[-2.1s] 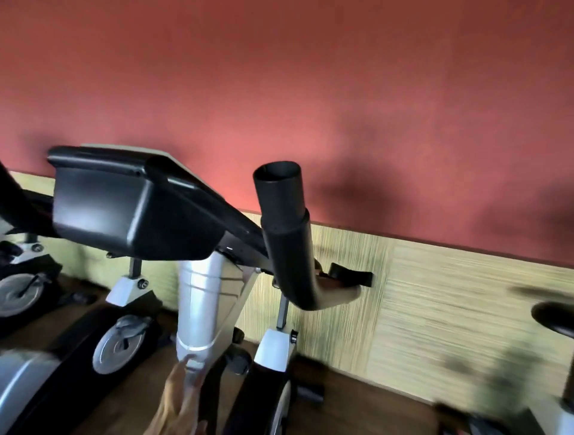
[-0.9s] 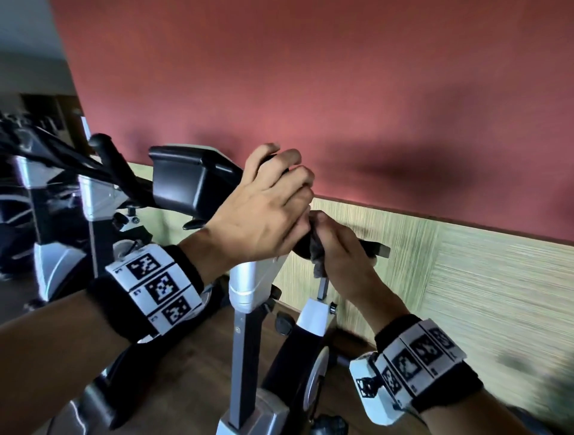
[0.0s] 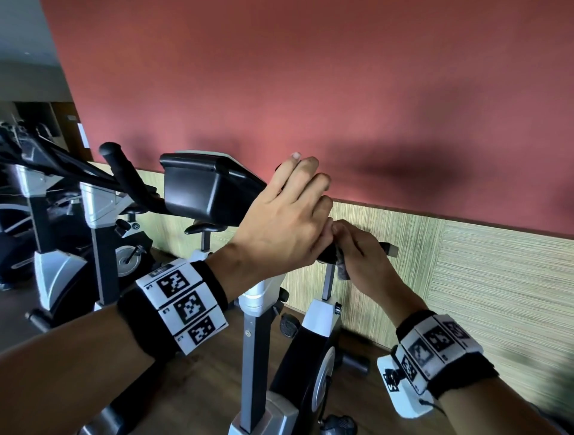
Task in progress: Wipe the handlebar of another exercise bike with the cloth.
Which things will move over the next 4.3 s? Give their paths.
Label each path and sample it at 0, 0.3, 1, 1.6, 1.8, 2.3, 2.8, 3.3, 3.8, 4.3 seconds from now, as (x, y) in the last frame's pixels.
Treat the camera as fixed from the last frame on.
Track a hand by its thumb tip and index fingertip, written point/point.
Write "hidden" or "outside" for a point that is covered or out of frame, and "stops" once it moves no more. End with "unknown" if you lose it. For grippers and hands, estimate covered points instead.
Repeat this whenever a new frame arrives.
gray cloth: (340, 257) (342, 259) (350, 256) (352, 251) (357, 254) (355, 252) (359, 254) (364, 256) hidden hidden
left hand: (328, 209)/(308, 201) (331, 212)/(307, 206) (330, 244)/(313, 231) (337, 247)/(319, 238) stops
right hand: (334, 223)/(327, 248) (339, 225)/(328, 247) (349, 230)/(336, 247) (349, 225)/(345, 250) (359, 233)/(342, 249) (352, 226)/(352, 256) (359, 228)/(352, 254) (371, 246)/(359, 250) unknown

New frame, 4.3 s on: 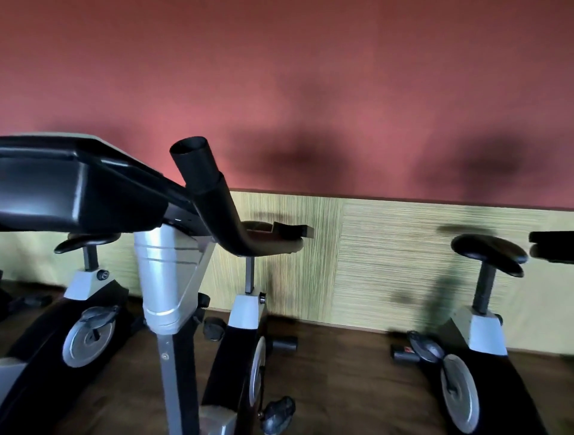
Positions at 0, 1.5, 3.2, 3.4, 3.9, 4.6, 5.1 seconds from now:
gray cloth: hidden hidden hidden (292, 190) (291, 224) (294, 222) (306, 226)

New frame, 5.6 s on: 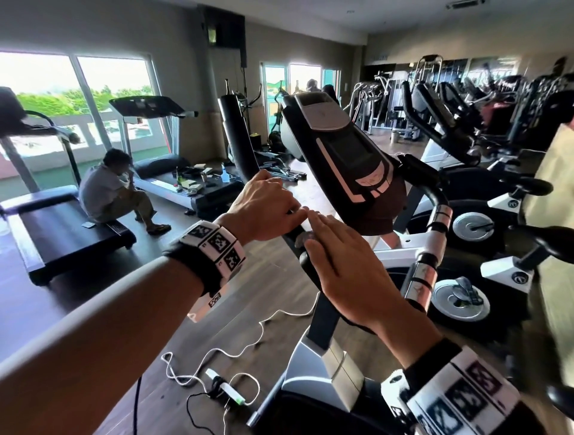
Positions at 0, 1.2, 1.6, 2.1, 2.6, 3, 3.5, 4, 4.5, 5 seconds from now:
gray cloth: (305, 243) (297, 243) (297, 249) (305, 241) (314, 250) (313, 245) (320, 252) (327, 254) (327, 245) (323, 257)
right hand: (311, 244)/(304, 220) (300, 238)/(298, 250) (303, 239)/(301, 254) (313, 233)/(307, 247) (329, 273)/(319, 239) (325, 263)/(318, 227) (328, 275)/(322, 237) (331, 280)/(331, 239) (305, 275)/(314, 235) (313, 269)/(332, 245)

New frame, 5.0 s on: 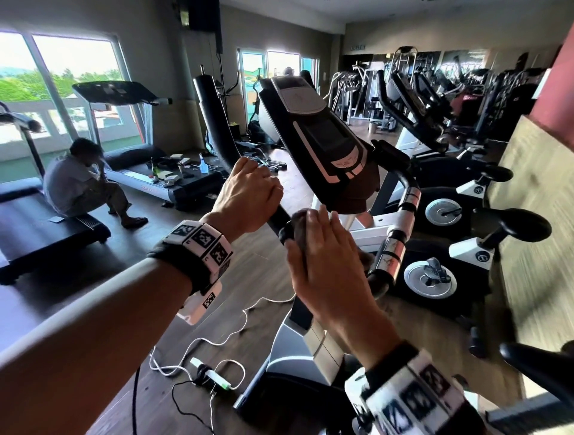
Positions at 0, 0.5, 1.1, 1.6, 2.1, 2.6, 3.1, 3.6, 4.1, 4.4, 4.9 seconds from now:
gray cloth: (300, 232) (337, 246) (292, 230) (372, 245) (401, 290) (343, 295) (345, 296) (359, 283) (374, 271) stops
left hand: (278, 183)/(270, 195) (278, 181)/(271, 195) (278, 182)/(271, 195) (280, 184)/(270, 196) (279, 184)/(271, 195) (278, 183)/(272, 192) (279, 182)/(278, 190) (280, 187)/(272, 198) (334, 219)/(305, 228) (341, 223)/(306, 233) (328, 219)/(308, 234)
right hand: (290, 243)/(309, 222) (336, 245)/(337, 250) (301, 234)/(292, 215) (369, 249)/(363, 227) (357, 275)/(362, 240) (351, 284)/(363, 248) (355, 277)/(372, 240) (348, 293)/(358, 260) (378, 275)/(371, 265) (380, 267)/(368, 267) (385, 274)/(372, 271)

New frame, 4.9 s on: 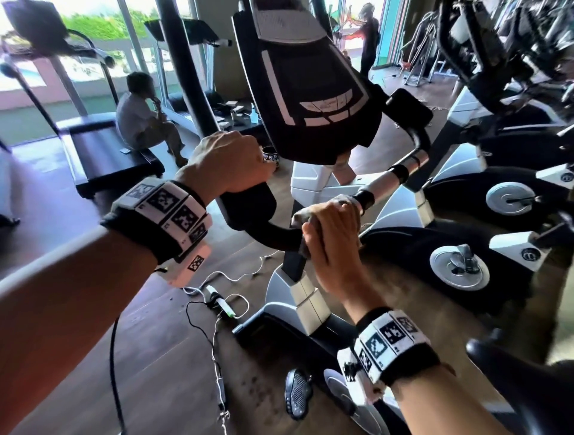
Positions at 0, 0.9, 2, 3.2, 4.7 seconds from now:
gray cloth: (307, 221) (337, 199) (311, 231) (310, 218) (306, 217)
right hand: (311, 226)/(306, 223) (343, 188)/(338, 200) (302, 250)/(303, 218) (319, 204)/(310, 213) (316, 204)/(310, 218)

